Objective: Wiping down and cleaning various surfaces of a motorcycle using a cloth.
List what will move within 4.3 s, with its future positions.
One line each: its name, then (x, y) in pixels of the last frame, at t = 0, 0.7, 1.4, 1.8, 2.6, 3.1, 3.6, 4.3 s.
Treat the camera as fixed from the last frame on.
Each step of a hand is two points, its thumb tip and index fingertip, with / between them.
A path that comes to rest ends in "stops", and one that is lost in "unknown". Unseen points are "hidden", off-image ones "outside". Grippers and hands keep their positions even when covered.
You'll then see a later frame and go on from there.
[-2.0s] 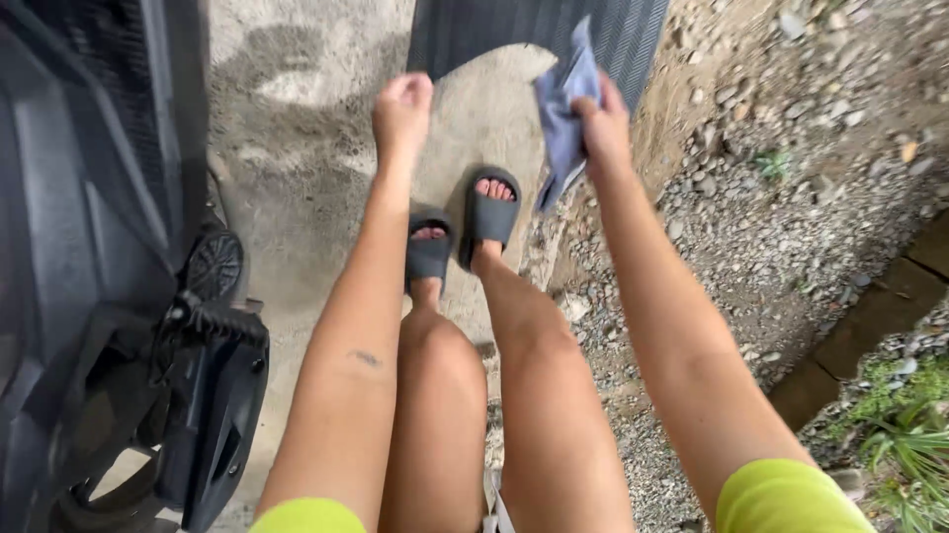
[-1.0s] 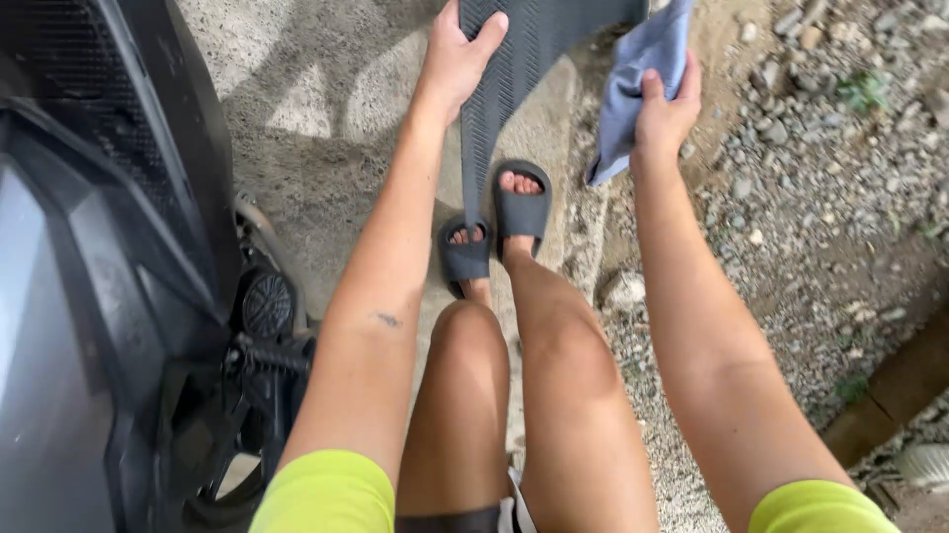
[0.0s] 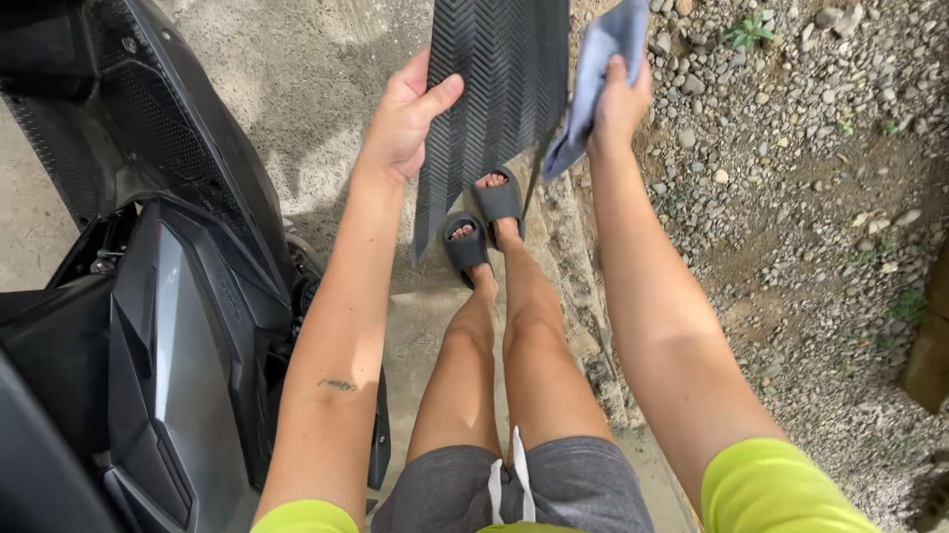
blue-gray cleaning cloth: (598, 77) (544, 125) (328, 112) (256, 134) (249, 47) (5, 255) outside outside
black ribbed rubber floor mat: (501, 67) (397, 75) (203, 106) (123, 130) (152, 66) outside stops
left hand: (466, 84)/(473, 41) (297, 73)/(282, 17) (162, 187)/(132, 172) (135, 200)/(109, 199) unknown
right hand: (608, 66)/(613, 49) (541, 84)/(531, 79) (301, 101)/(289, 66) (225, 125)/(204, 102) (202, 43)/(217, 39) (11, 237)/(24, 220) outside outside

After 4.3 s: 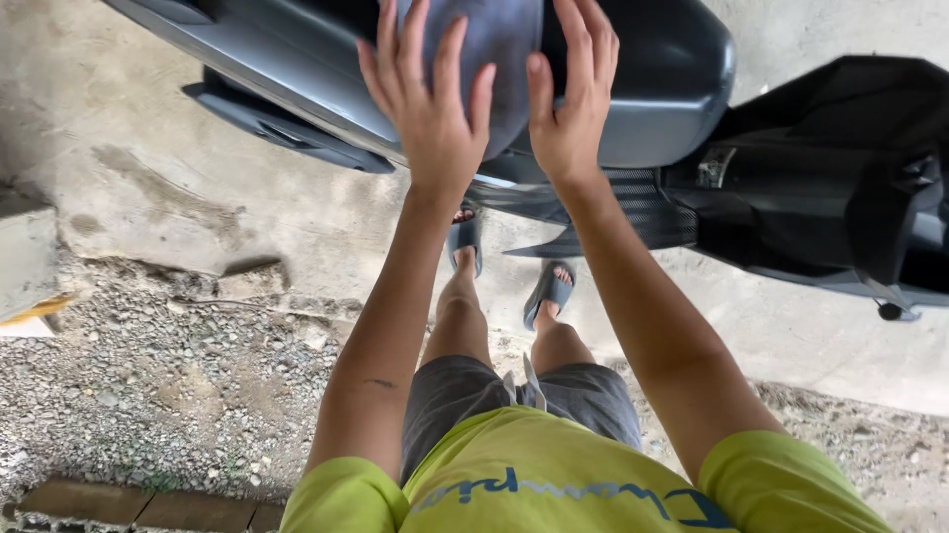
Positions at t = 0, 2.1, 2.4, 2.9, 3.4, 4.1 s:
black ribbed rubber floor mat: (635, 207) (613, 194) (614, 187) (610, 194) (627, 194) (642, 205)
left hand: (493, 59)/(466, 14) (587, 184)/(591, 164) (598, 204)/(594, 184) (578, 212)/(591, 188) (602, 228)/(622, 201) (567, 259)/(568, 257)

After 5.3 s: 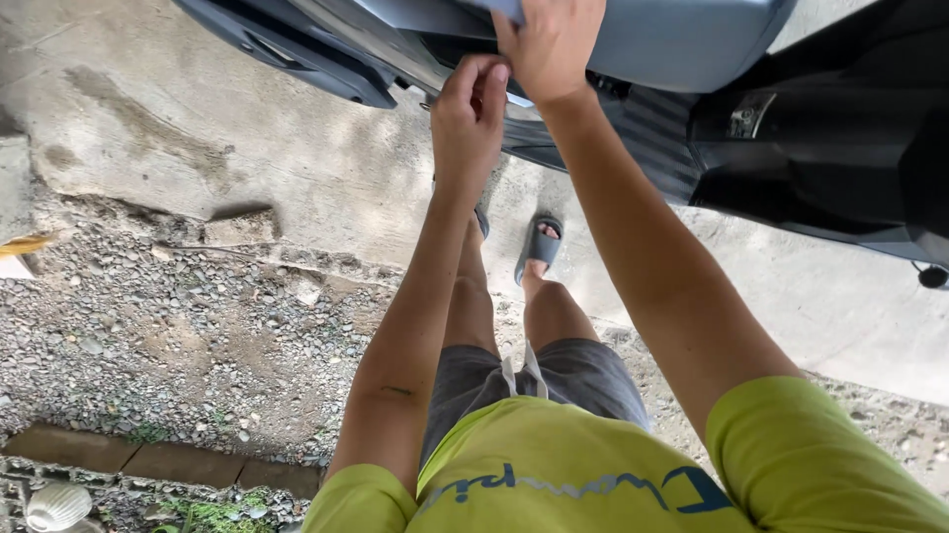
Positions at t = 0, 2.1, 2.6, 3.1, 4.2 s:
blue-gray cleaning cloth: hidden hidden (625, 132) (591, 100) (588, 107)
left hand: (502, 68)/(506, 74) (587, 166)/(586, 169) (583, 174)/(583, 177) (561, 174)/(563, 175) (525, 192)/(529, 194)

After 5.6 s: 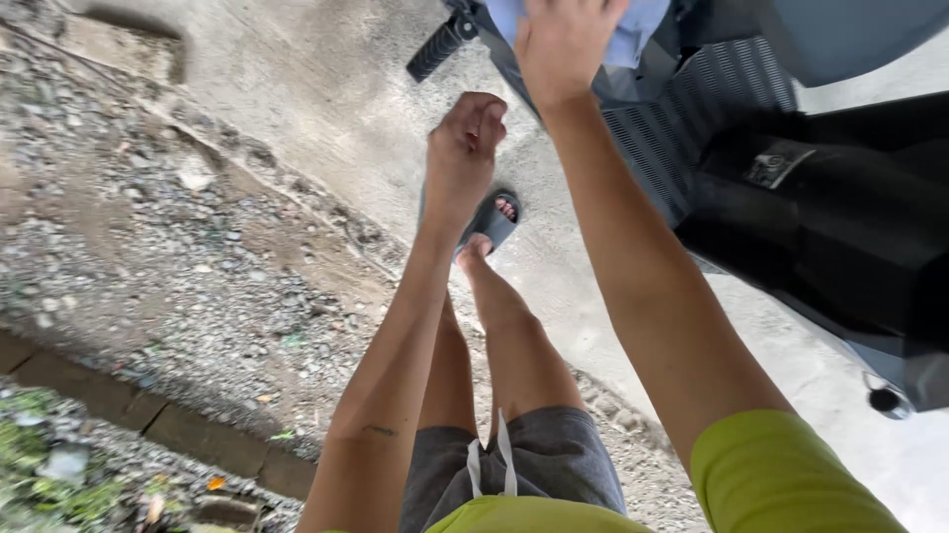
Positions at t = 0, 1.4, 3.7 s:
blue-gray cleaning cloth: (615, 27) outside outside
left hand: (502, 112)/(506, 115) outside outside
right hand: (522, 25)/outside outside outside

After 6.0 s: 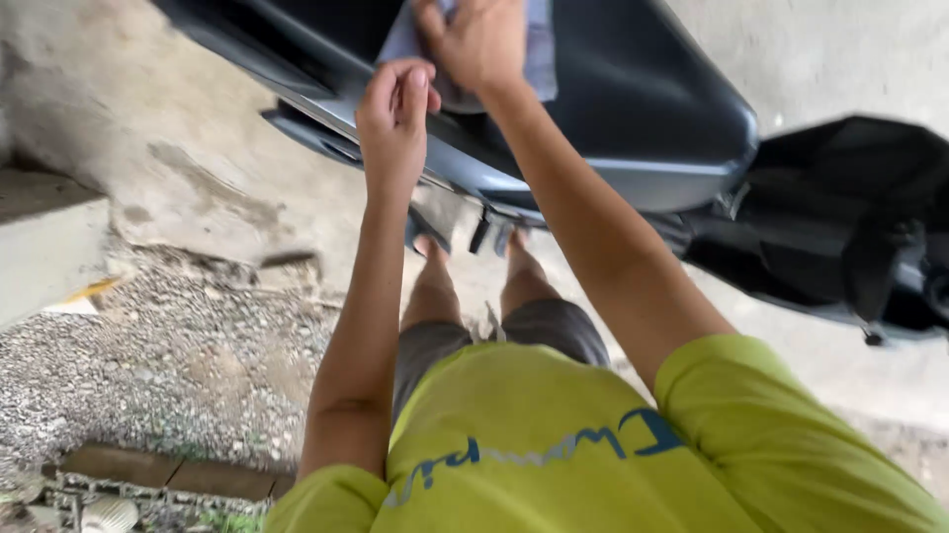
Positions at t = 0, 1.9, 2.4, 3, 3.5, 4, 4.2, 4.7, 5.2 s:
blue-gray cleaning cloth: hidden (879, 323) (919, 344) outside (869, 314) (875, 309) (877, 307) (885, 300) (852, 262)
left hand: (419, 67)/(431, 72) (889, 304)/(913, 282) unknown

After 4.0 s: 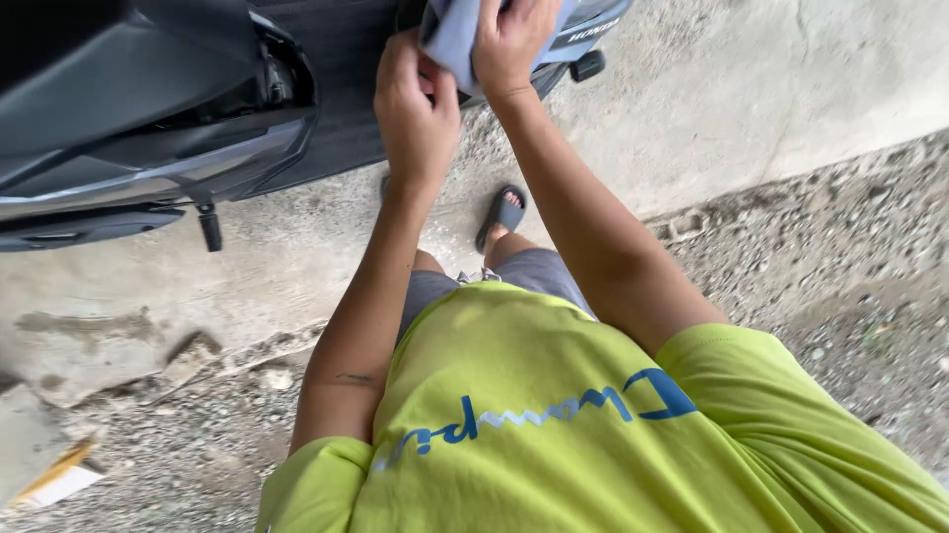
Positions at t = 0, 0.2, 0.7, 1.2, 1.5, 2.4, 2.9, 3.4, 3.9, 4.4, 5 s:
blue-gray cleaning cloth: (564, 39) (570, 35) (517, 22) (456, 11) outside outside outside outside outside outside outside
left hand: (443, 59)/(437, 51) (469, 70)/(470, 59) (467, 104)/(470, 98) (461, 103)/(466, 102) (503, 105)/(506, 104) (580, 50)/(580, 40) outside outside outside outside outside

